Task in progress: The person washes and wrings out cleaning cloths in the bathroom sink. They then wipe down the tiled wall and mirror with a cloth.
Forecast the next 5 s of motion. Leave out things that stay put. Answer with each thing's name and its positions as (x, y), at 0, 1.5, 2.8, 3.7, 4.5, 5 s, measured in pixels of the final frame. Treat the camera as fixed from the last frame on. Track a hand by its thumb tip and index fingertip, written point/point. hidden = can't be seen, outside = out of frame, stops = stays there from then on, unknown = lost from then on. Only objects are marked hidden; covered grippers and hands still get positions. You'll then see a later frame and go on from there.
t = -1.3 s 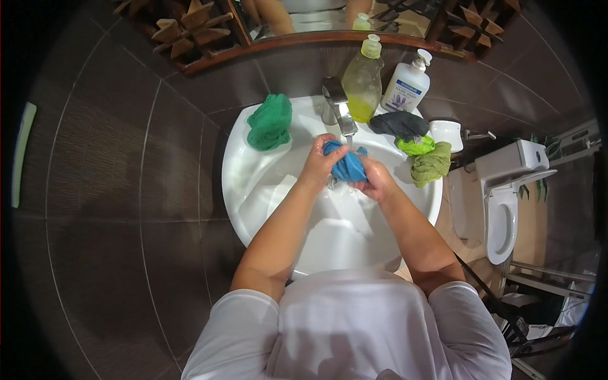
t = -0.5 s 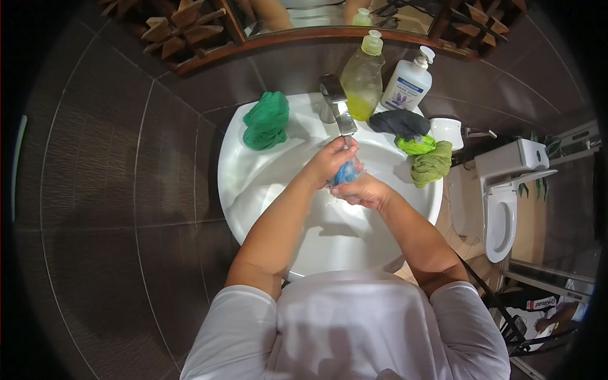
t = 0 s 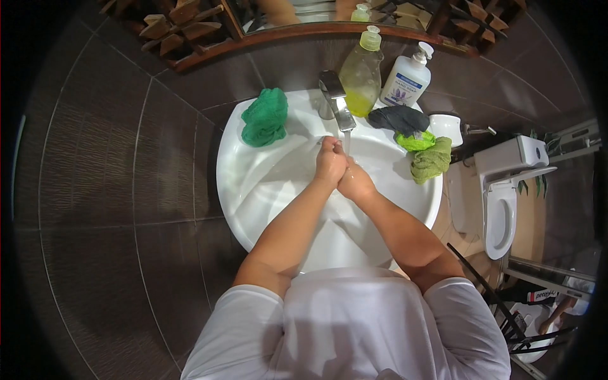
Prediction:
blue cloth: hidden (343, 165) (353, 151) (349, 180) (339, 166) (453, 145)
left hand: (341, 141)/(340, 139) (348, 154)/(346, 126) (339, 157)/(348, 136) (356, 163)/(354, 162) (348, 162)/(347, 161) (325, 151)/(326, 140)
right hand: (335, 171)/(338, 159) (361, 169)/(356, 149) (368, 143)/(366, 149) (368, 149)/(335, 166) (328, 196)/(332, 179) (449, 153)/(458, 121)

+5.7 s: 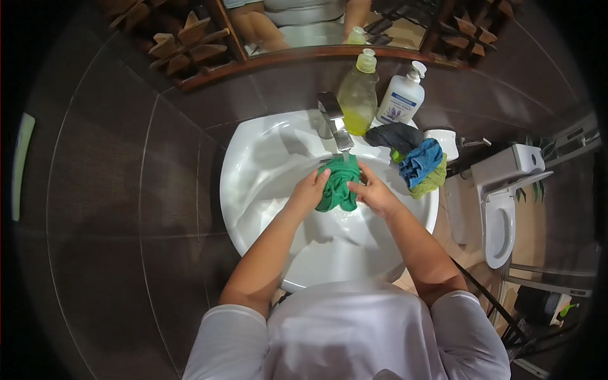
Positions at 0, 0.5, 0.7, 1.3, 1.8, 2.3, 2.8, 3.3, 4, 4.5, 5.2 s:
emerald green cloth: (339, 182) (346, 188) (344, 190) (337, 191) (344, 198) (354, 193) (353, 194) (350, 191) (342, 187) stops
left hand: (330, 172)/(326, 170) (338, 158)/(339, 155) (333, 156)/(334, 155) (308, 146)/(312, 146) (345, 153)/(345, 151) (350, 165)/(351, 156) (353, 169)/(350, 161) (332, 172)/(335, 169) (329, 148)/(332, 145) (338, 156)/(334, 152) (336, 157)/(334, 154)
right hand: (347, 182)/(350, 163) (363, 178)/(370, 165) (351, 174)/(354, 165) (340, 156)/(340, 153) (342, 170)/(344, 161) (352, 178)/(349, 165) (347, 177)/(351, 167) (358, 168)/(363, 162) (345, 164)/(346, 152) (350, 165)/(349, 148) (354, 159)/(353, 148)

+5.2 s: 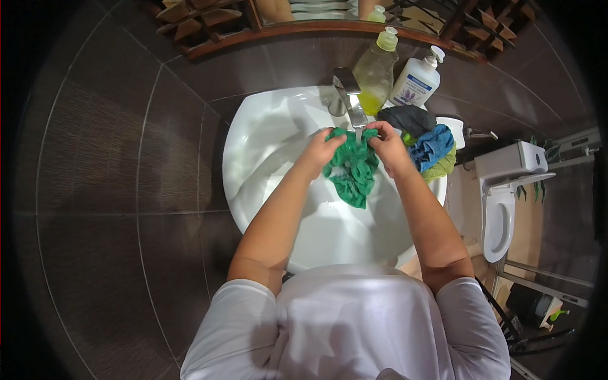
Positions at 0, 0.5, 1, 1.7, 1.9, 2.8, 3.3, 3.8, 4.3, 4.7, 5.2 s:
emerald green cloth: (352, 167) (354, 170) (378, 141) (371, 178) (355, 161) (355, 200) (353, 171) (362, 174) (359, 178) (358, 172) (363, 159)
left hand: (348, 135)/(344, 131) (344, 131)/(342, 123) (364, 144)/(360, 123) (369, 220)/(393, 218) (335, 163)/(337, 146) (354, 191)/(360, 189) (337, 160)/(341, 149) (361, 147)/(359, 141) (362, 156)/(363, 149) (363, 148)/(360, 131) (358, 146)/(355, 125)
right hand: (366, 138)/(365, 127) (354, 150)/(360, 133) (395, 142)/(406, 122) (387, 139)/(354, 144) (386, 132)/(373, 137) (312, 217)/(307, 214) (371, 152)/(379, 144) (337, 128)/(339, 134) (350, 136)/(348, 135) (359, 133)/(357, 130) (371, 140)/(374, 126)

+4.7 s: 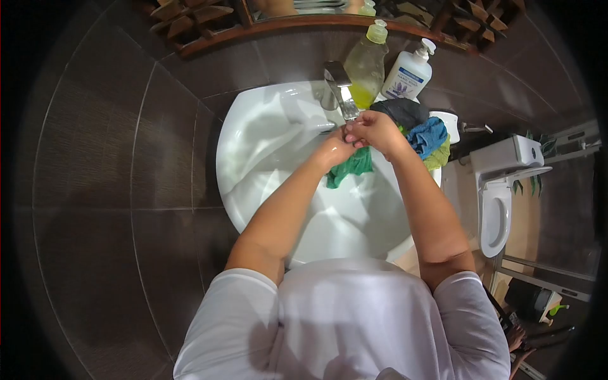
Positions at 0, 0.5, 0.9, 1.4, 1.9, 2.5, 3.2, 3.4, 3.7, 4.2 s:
emerald green cloth: (351, 165) (356, 152) (354, 158) (344, 159) (343, 159) (350, 171) (357, 149) (350, 146) (352, 153) (351, 159)
left hand: (356, 141)/(353, 124) (350, 139)/(347, 118) (353, 126)/(356, 130) (347, 122)/(346, 122) (345, 123)/(349, 125) (358, 150)/(354, 144) (349, 143)/(360, 130) (341, 142)/(354, 127) (350, 139)/(359, 129) (351, 136)/(358, 127)
right hand: (351, 125)/(349, 123) (364, 132)/(366, 119) (369, 129)/(365, 124) (355, 126)/(357, 116) (341, 125)/(340, 129) (332, 123)/(334, 132) (364, 119)/(365, 114) (365, 122)/(365, 117) (361, 101)/(362, 92) (349, 86)/(347, 74)

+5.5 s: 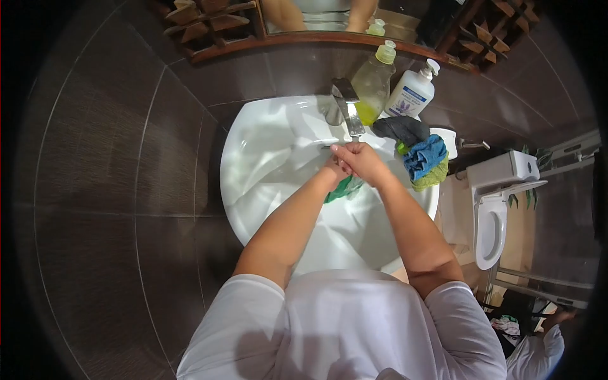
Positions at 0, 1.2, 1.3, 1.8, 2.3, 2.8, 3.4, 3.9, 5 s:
emerald green cloth: (343, 188) (368, 192) (361, 194) (348, 182) (376, 171) (370, 183) (355, 177) (338, 197) hidden
left hand: (354, 157)/(357, 157) (353, 238)/(373, 240) (330, 207)/(349, 200) (343, 170)/(347, 175) (360, 179)/(361, 157) (376, 198)/(383, 190) (342, 148)/(341, 135) (367, 171)/(370, 174) (380, 212)/(384, 211)
right hand: (336, 147)/(343, 159) (387, 156)/(356, 157) (380, 160)/(363, 157) (337, 174)/(347, 173) (398, 146)/(387, 149) (376, 148)/(368, 144) (337, 168)/(353, 163) (307, 239)/(307, 237) (306, 233)/(299, 224)

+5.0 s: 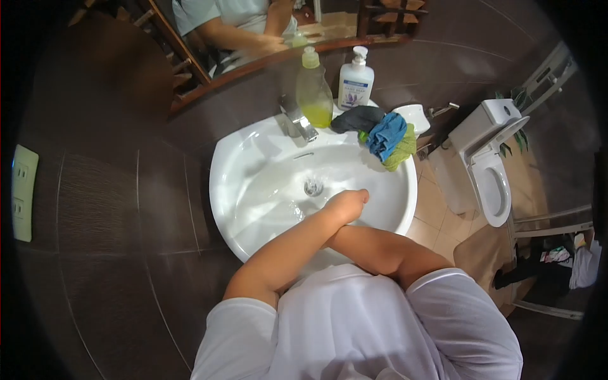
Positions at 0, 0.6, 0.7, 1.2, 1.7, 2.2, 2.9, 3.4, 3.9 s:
emerald green cloth: hidden (346, 198) (359, 208) (366, 228) (324, 281) (275, 304) (477, 181) (484, 204) (485, 194)
left hand: (359, 201)/(363, 199) (323, 205)/(319, 183) (342, 220)/(336, 196) (352, 250)/(347, 233) (312, 308)/(294, 296) (225, 292)/(227, 278) (447, 91)/(442, 84) (488, 191)/(479, 180) (480, 188)/(469, 184)
right hand: (299, 240)/(292, 234) (352, 182)/(353, 163) (362, 185)/(361, 169) (381, 219)/(354, 187) (330, 265)/(287, 221) (307, 220)/(305, 211) (513, 134)/(513, 123) (502, 199)/(490, 184) (506, 177)/(502, 169)

